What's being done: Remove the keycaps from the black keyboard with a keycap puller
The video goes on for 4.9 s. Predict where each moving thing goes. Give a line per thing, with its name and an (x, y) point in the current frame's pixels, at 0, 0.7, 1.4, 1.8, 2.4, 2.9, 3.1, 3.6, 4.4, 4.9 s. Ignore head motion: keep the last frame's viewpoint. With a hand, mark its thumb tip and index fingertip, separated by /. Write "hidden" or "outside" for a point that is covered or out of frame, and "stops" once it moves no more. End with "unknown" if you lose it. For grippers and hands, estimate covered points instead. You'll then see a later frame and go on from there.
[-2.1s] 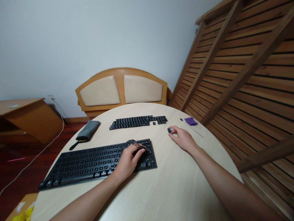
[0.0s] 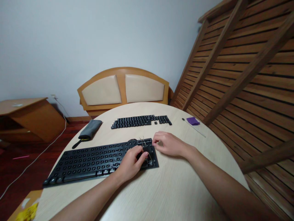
wire keycap puller with black handle: (145, 149) (148, 156) (147, 151) (140, 144) (136, 142) stops
black keycap: (150, 163) hidden hidden (148, 152) hidden hidden hidden hidden (145, 145) (160, 128)
left hand: (147, 152)/(145, 160) (151, 162)/(151, 165) (149, 154)/(148, 161) (144, 146)/(144, 150) (142, 143)/(143, 145) (142, 143)/(141, 144) (141, 142)/(141, 144) (142, 143)/(140, 144) (140, 141)/(140, 143) (142, 142)/(143, 144)
right hand: (155, 144)/(154, 147) (154, 171)/(151, 160) (153, 167)/(152, 162) (150, 155)/(149, 150) (147, 151)/(145, 148) (146, 149)/(144, 148) (146, 148)/(143, 147) (144, 147)/(145, 147) (146, 149)/(142, 145) (160, 130)/(158, 127)

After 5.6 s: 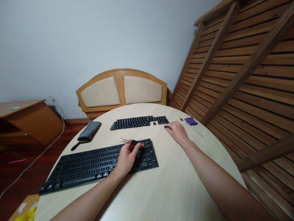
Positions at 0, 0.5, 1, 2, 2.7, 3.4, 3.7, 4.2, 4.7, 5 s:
wire keycap puller with black handle: (135, 143) (135, 143) (135, 143) (135, 146) (137, 156) (137, 154) (135, 153) (131, 146) stops
wide black keycap: (144, 165) (144, 165) (144, 165) (144, 165) hidden hidden hidden (147, 153) (160, 135) (159, 132)
left hand: (142, 143)/(144, 145) (142, 143)/(144, 145) (142, 143)/(144, 146) (138, 151)/(142, 146) (143, 166)/(139, 161) (142, 159)/(143, 161) (141, 155)/(141, 158) (137, 144)/(138, 147) stops
right hand: (167, 128)/(165, 126) (166, 126)/(164, 125) (167, 125)/(165, 123) (146, 139)/(145, 141) (144, 171)/(144, 166) (146, 172)/(146, 166) (146, 170)/(147, 166) (148, 160)/(149, 156) (161, 137)/(158, 135) (161, 133)/(158, 132)

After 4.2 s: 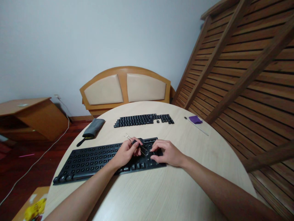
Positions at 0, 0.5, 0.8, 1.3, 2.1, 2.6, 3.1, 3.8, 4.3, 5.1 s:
black keyboard: (111, 158) (111, 158) (111, 158) (111, 158) (111, 158) (111, 158) (111, 161) (166, 153) (170, 149) (170, 149)
wire keycap puller with black handle: (135, 143) (137, 143) (137, 143) (137, 144) (137, 145) (137, 144) (138, 147) (125, 135) (126, 142) (127, 141)
wide black keycap: (151, 151) (164, 133) (163, 130) (164, 125) stops
left hand: (141, 141)/(142, 145) (141, 142)/(143, 145) (142, 143)/(143, 146) (141, 143)/(143, 146) (142, 143)/(143, 146) (142, 143)/(143, 146) (143, 146)/(146, 150) (131, 133)/(134, 135) (129, 144)/(126, 151) (125, 158)/(126, 146)
right hand: (152, 158)/(153, 154) (165, 135)/(162, 133) (165, 131)/(161, 130) (166, 125)/(164, 124) (166, 124)/(164, 122) (155, 129)/(154, 128) (146, 149)/(143, 143) (194, 144)/(187, 138) (133, 145)/(130, 136) (126, 144)/(126, 142)

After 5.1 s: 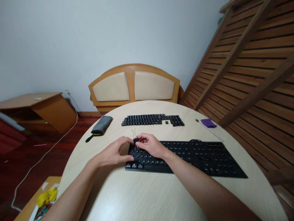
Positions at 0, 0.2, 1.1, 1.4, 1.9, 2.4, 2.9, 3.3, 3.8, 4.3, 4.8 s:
wire keycap puller with black handle: (136, 141) (140, 137) (135, 143) (133, 146) (133, 147) (134, 144) (137, 140) (142, 135) (146, 132) stops
black keycap: (129, 166) hidden hidden hidden hidden hidden (132, 151) (133, 148) (129, 140) (122, 127) (122, 127)
left hand: (133, 158)/(134, 146) (134, 167)/(138, 143) (135, 163)/(137, 150) (133, 163)/(138, 146) (134, 163)/(137, 153) (135, 161)/(133, 156) (135, 157)/(131, 151) (135, 153)/(134, 141) (131, 143)/(131, 140) (123, 128)/(123, 126) (123, 128)/(122, 126)
right hand: (135, 144)/(134, 142) (138, 139)/(139, 136) (134, 147)/(133, 141) (131, 150)/(125, 149) (130, 152)/(126, 151) (131, 149)/(128, 150) (132, 144)/(131, 142) (138, 137)/(137, 135) (141, 134)/(141, 132) stops

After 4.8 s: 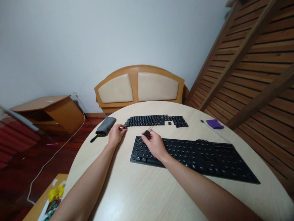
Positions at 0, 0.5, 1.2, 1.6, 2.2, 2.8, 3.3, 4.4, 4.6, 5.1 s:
wire keycap puller with black handle: (147, 134) (146, 134) (146, 135) (143, 136) (143, 143) (141, 146) (140, 147) (140, 146) (141, 147) (143, 145)
left hand: (126, 129)/(125, 127) (126, 128)/(125, 127) (135, 153)/(137, 145) (139, 166)/(139, 151) (139, 165)/(138, 155) (139, 164)/(139, 153) (140, 165)/(142, 152) (141, 164)/(138, 156) stops
right hand: (142, 136)/(142, 135) (142, 136)/(142, 135) (143, 132)/(141, 136) (139, 138)/(140, 140) (142, 143)/(140, 146) (138, 149)/(138, 153) (137, 152)/(137, 153) (137, 151)/(136, 153) (138, 152)/(136, 153) (139, 149)/(137, 150)

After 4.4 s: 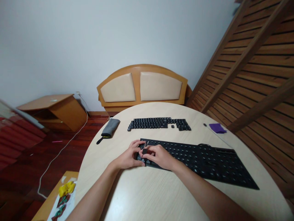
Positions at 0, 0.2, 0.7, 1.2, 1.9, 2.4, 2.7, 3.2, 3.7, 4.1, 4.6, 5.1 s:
wire keycap puller with black handle: (145, 151) (146, 152) (147, 150) (151, 143) (156, 139) (156, 140) (155, 140) (154, 141) (155, 142) (151, 145) (150, 147) (150, 151)
black keycap: hidden hidden hidden (144, 156) (138, 139) (131, 131) stops
left hand: (145, 168)/(143, 159) (145, 168)/(142, 160) (145, 166)/(142, 159) (146, 162)/(145, 150) (139, 140)/(140, 138) (133, 132)/(134, 130) (132, 132)/(133, 129) (132, 131)/(133, 129) (144, 153)/(145, 148) (146, 167)/(149, 150) (144, 166)/(146, 152) (148, 169)/(147, 153)
right hand: (142, 156)/(141, 157) (143, 157)/(141, 157) (144, 153)/(142, 154) (148, 146)/(146, 145) (152, 141)/(152, 140) (151, 141)/(151, 141) (151, 142)/(150, 141) (150, 143)/(150, 142) (151, 141)/(151, 146) (149, 145)/(149, 149) (148, 148)/(148, 153) (147, 153)/(143, 155)

